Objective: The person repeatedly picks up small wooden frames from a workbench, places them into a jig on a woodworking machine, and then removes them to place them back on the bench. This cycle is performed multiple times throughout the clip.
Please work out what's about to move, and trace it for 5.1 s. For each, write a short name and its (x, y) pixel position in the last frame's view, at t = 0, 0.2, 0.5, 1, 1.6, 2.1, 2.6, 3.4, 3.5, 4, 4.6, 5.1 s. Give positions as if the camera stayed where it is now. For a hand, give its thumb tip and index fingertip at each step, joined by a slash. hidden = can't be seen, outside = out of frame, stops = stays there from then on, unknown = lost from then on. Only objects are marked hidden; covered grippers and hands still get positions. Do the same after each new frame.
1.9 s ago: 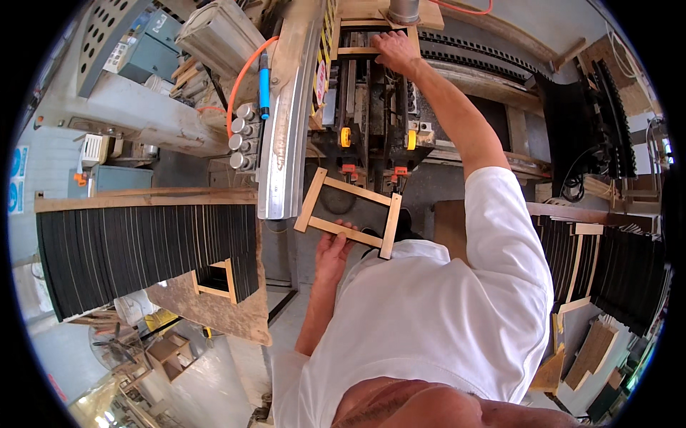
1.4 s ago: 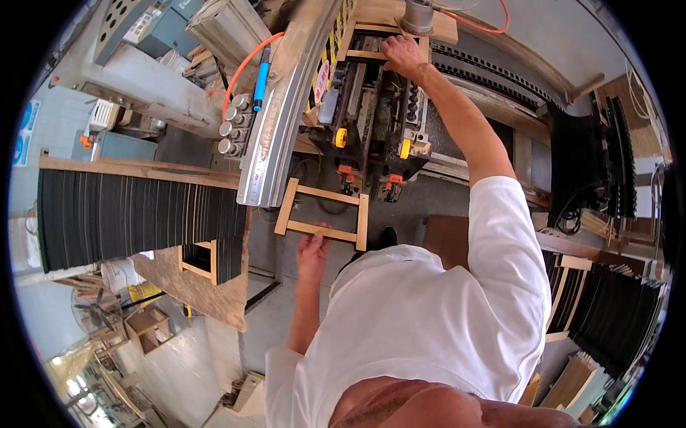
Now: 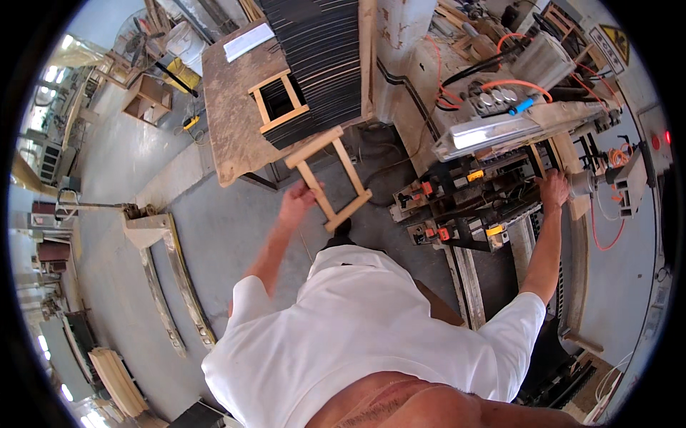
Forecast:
small wooden frame: (329, 179) (270, 147) (260, 111) (278, 102) (282, 95) (282, 99) stops
small wooden frame: (547, 166) (548, 164) (551, 181) (551, 181) (551, 181) (551, 181) (551, 181) (538, 179) (533, 177) (534, 181) (491, 215) (477, 216)
small wooden frame: (454, 424) (454, 424) (454, 424) (454, 424) (454, 424) (454, 424) (457, 421) (545, 285) (550, 249) (537, 191) (545, 176) (546, 171)
left hand: (314, 189)/(317, 180) (253, 157)/(257, 151) (244, 116)/(249, 113) (273, 106)/(263, 103) (292, 127)/(291, 109) (294, 120)/(288, 99) (458, 219)/(462, 211) (525, 179)/(521, 180) (515, 183)/(515, 184) (509, 185)/(513, 184) (448, 217)/(455, 208) (433, 220)/(441, 212)
right hand: (539, 181)/(552, 175) (541, 174)/(555, 172) (518, 174)/(527, 172) (430, 230)/(435, 230) (429, 267)/(434, 267) (464, 352)/(475, 354) (437, 422)/(440, 425) (518, 304)/(525, 303) (526, 268)/(532, 266) (518, 204)/(524, 200) (531, 190)/(535, 184) (535, 183)/(538, 176)

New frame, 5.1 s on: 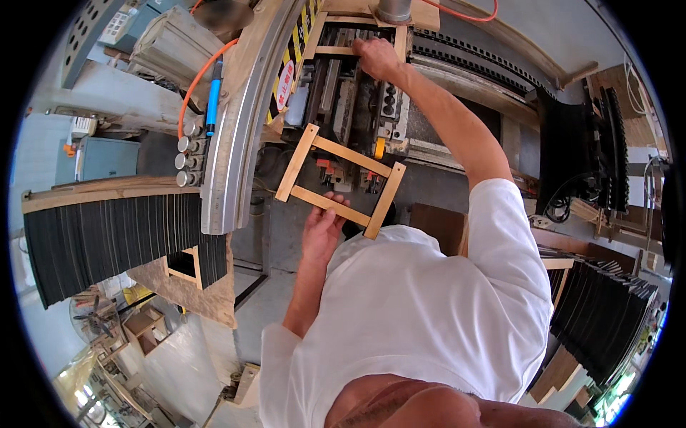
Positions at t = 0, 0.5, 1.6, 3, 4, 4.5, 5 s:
small wooden frame: (340, 180) (321, 197) (311, 228) (185, 260) (176, 265) (180, 271) (180, 271)
small wooden frame: (557, 280) (557, 280) hidden hidden (537, 327) (560, 307) (503, 198)
left hand: (332, 210)/(331, 195) (316, 226)/(316, 210) (315, 233)/(315, 226) (189, 262)/(190, 265) (199, 258)/(185, 259) (324, 229)/(318, 217) (370, 193)/(370, 183)
right hand: (364, 58)/(359, 51) (370, 54)/(364, 42) (372, 51)/(369, 39) (346, 181)/(351, 178) (533, 271)/(541, 272) (549, 294)/(553, 290) (481, 197)/(484, 187)

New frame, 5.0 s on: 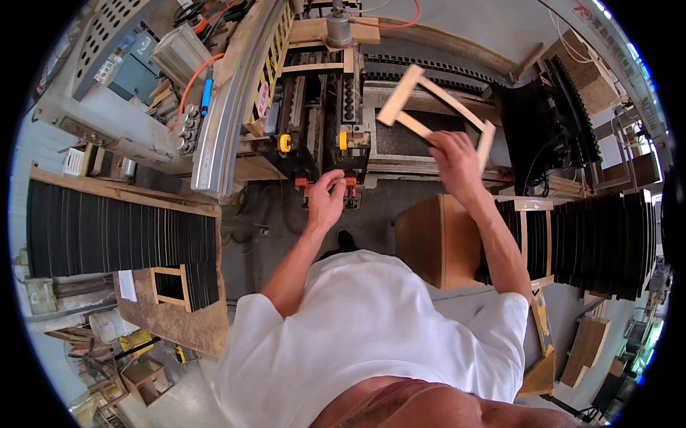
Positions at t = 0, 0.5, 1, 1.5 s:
small wooden frame: (437, 116) (332, 75) (317, 60) (314, 58)
left hand: (342, 181)/(341, 173) (309, 180)/(308, 173) (314, 166)/(313, 161) (281, 79)/(301, 78)
right hand: (436, 149)/(434, 137) (333, 97)/(326, 89) (317, 79)/(307, 72) (314, 78)/(306, 69)

